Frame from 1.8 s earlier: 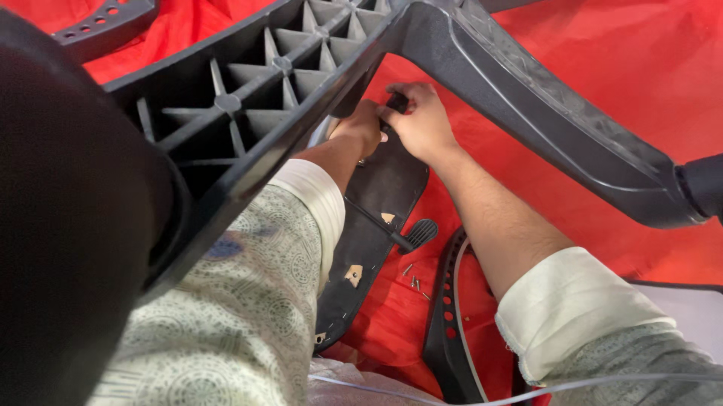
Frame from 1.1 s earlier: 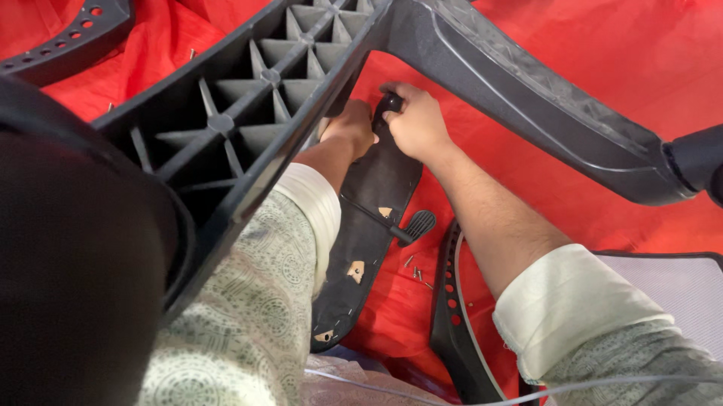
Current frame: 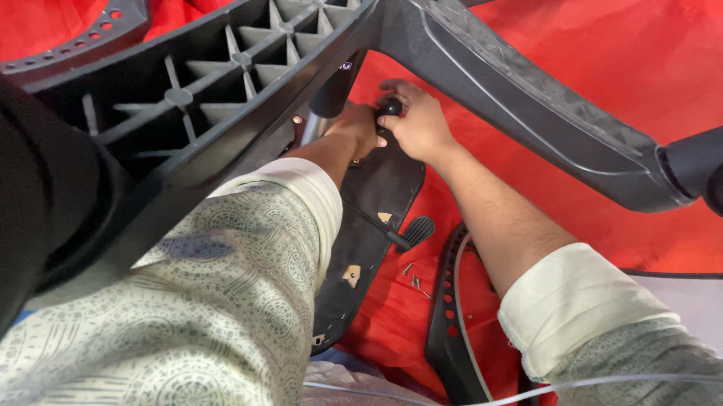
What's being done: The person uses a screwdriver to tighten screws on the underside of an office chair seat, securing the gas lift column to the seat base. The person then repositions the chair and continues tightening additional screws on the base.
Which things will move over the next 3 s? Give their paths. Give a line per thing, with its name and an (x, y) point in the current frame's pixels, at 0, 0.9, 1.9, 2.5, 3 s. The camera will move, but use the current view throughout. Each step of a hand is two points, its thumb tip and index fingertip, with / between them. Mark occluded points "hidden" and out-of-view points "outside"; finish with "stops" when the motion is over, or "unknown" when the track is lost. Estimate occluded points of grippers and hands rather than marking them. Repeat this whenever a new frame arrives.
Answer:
left hand: (385, 144)/(378, 124) (379, 141)/(374, 124) (359, 163)/(362, 152) (365, 158)/(368, 143) (380, 118)/(379, 118)
right hand: (381, 120)/(380, 89) (381, 116)/(383, 95) (397, 101)/(411, 83) (389, 107)/(401, 77) (385, 106)/(394, 84)

